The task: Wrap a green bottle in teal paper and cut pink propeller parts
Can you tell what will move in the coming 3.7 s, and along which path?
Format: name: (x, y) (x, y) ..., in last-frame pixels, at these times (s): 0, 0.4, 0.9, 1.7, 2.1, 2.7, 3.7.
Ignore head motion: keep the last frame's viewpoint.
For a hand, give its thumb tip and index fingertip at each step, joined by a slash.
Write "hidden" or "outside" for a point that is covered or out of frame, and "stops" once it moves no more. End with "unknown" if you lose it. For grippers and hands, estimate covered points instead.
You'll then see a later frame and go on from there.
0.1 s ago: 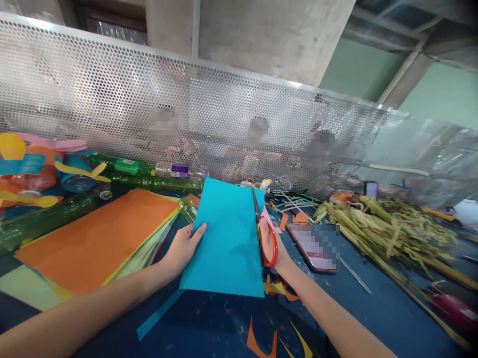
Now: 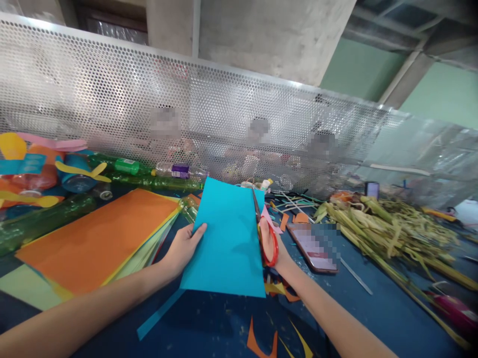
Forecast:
teal paper sheet: (226, 239) (225, 240) (215, 223) (213, 212) (235, 217) (259, 204) (219, 238)
red-handled scissors: hidden (265, 232) (260, 235) (251, 240) (251, 240) (251, 240) hidden
small green plastic bottle: (189, 209) (189, 209) (189, 209) (189, 209) (189, 209) (202, 218) hidden
left hand: (209, 224)/(214, 226) (209, 225)/(214, 227) (201, 213)/(203, 215) (195, 204)/(200, 206) (188, 204)/(192, 195) (196, 227)/(193, 204) (201, 226)/(207, 216)

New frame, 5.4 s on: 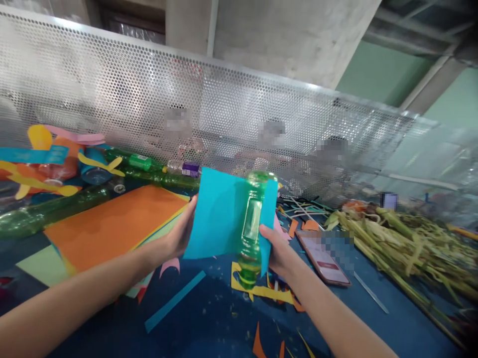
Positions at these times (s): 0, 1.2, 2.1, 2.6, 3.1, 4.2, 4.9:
teal paper sheet: (224, 216) (243, 219) (250, 220) (248, 226) (251, 221) (253, 222) (255, 221)
small green plastic bottle: (254, 227) (243, 222) (245, 231) (247, 236) (249, 226) hidden hidden
left hand: (196, 199)/(223, 206) (250, 235)/(223, 202) (250, 228)/(242, 200) (238, 213)/(241, 194) (253, 260)/(239, 215) (237, 247)/(239, 220) (237, 240)/(243, 221)
right hand: (259, 224)/(245, 218) (241, 233)/(263, 205) (257, 224)/(260, 204) (251, 223)/(257, 204) unknown

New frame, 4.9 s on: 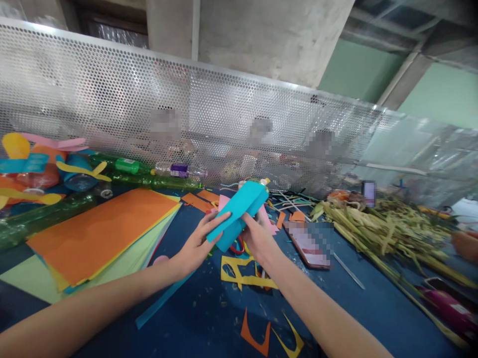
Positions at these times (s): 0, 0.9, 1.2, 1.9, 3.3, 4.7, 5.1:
teal paper sheet: (238, 215) (238, 216) (240, 216) (241, 211) (220, 241) (218, 241) (221, 246)
left hand: (221, 234)/(227, 215) (218, 236)/(233, 219) (233, 255)/(237, 218) (225, 242)/(240, 222) (228, 242)/(227, 215) (226, 233)/(225, 215) (231, 247)/(230, 218)
right hand: (238, 208)/(241, 204) (239, 210)/(240, 209) (240, 210)/(241, 208) (248, 202)/(245, 202) (227, 225)/(228, 206) (235, 211)/(235, 196) (234, 215)/(235, 199)

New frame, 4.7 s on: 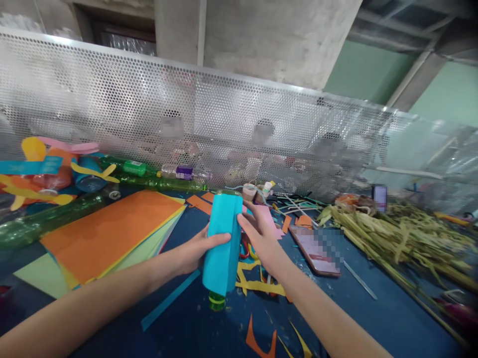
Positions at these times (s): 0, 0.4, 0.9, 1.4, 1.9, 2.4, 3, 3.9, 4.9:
teal paper sheet: (223, 244) (226, 249) (227, 248) (208, 213) (229, 213) (236, 219) (233, 214) (215, 288) (209, 288)
small green plastic bottle: (223, 249) (226, 251) (227, 249) (230, 238) (234, 228) (237, 219) (233, 214) (216, 302) (202, 303)
left hand: (231, 236)/(230, 218) (236, 250)/(236, 221) (237, 248)/(240, 226) (214, 210)/(214, 203) (211, 203)/(198, 177) (217, 216)/(217, 201) (211, 202)/(209, 201) (226, 236)/(227, 238) (236, 237)/(231, 236)
right hand: (241, 214)/(240, 199) (240, 218)/(240, 202) (239, 220)/(239, 199) (214, 248)/(227, 209) (247, 235)/(243, 206) (259, 239)/(250, 206) (258, 223)/(250, 205) (217, 256)/(230, 264) (230, 263)/(233, 279)

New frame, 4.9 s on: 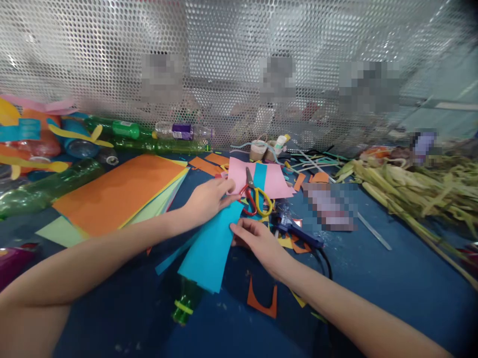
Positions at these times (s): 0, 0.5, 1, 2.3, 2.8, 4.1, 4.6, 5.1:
teal paper sheet: (212, 246) (218, 230) (226, 216) (227, 203) (223, 217) stops
small green plastic bottle: (206, 259) (210, 240) (220, 225) (218, 206) hidden hidden hidden hidden
left hand: (240, 197)/(235, 196) (200, 276)/(232, 233) (217, 255)/(236, 228) (208, 221)/(229, 188) (211, 224)/(226, 193) (210, 206)/(221, 204) (205, 206)/(207, 206) (207, 222)/(208, 212)
right hand: (233, 223)/(237, 237) (236, 215)/(241, 229) (242, 206)/(244, 217) (260, 195)/(266, 173) (242, 212)/(247, 197) (248, 208)/(241, 203) (247, 208)/(240, 207) (249, 215)/(239, 212)

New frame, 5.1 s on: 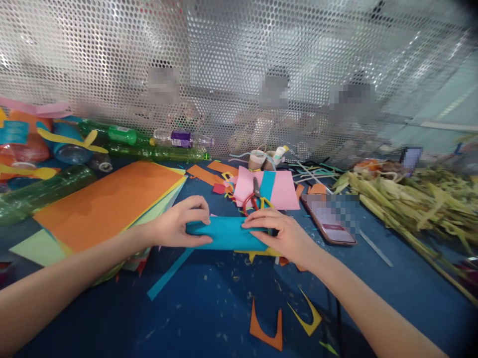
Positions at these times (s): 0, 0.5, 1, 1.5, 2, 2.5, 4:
teal paper sheet: (226, 234) (226, 235) (226, 233) (226, 232) (226, 232) (226, 232) (225, 218)
left hand: (208, 239)/(209, 228) (208, 239)/(226, 222) (209, 234)/(223, 214) (209, 233)/(224, 215) (209, 233)/(225, 216) (211, 232)/(226, 221) (207, 226)/(219, 207)
right hand: (253, 231)/(242, 228) (256, 235)/(243, 226) (255, 229)/(247, 207) (252, 222)/(245, 215) (252, 224)/(244, 219) (254, 230)/(240, 222) (287, 209)/(282, 206)

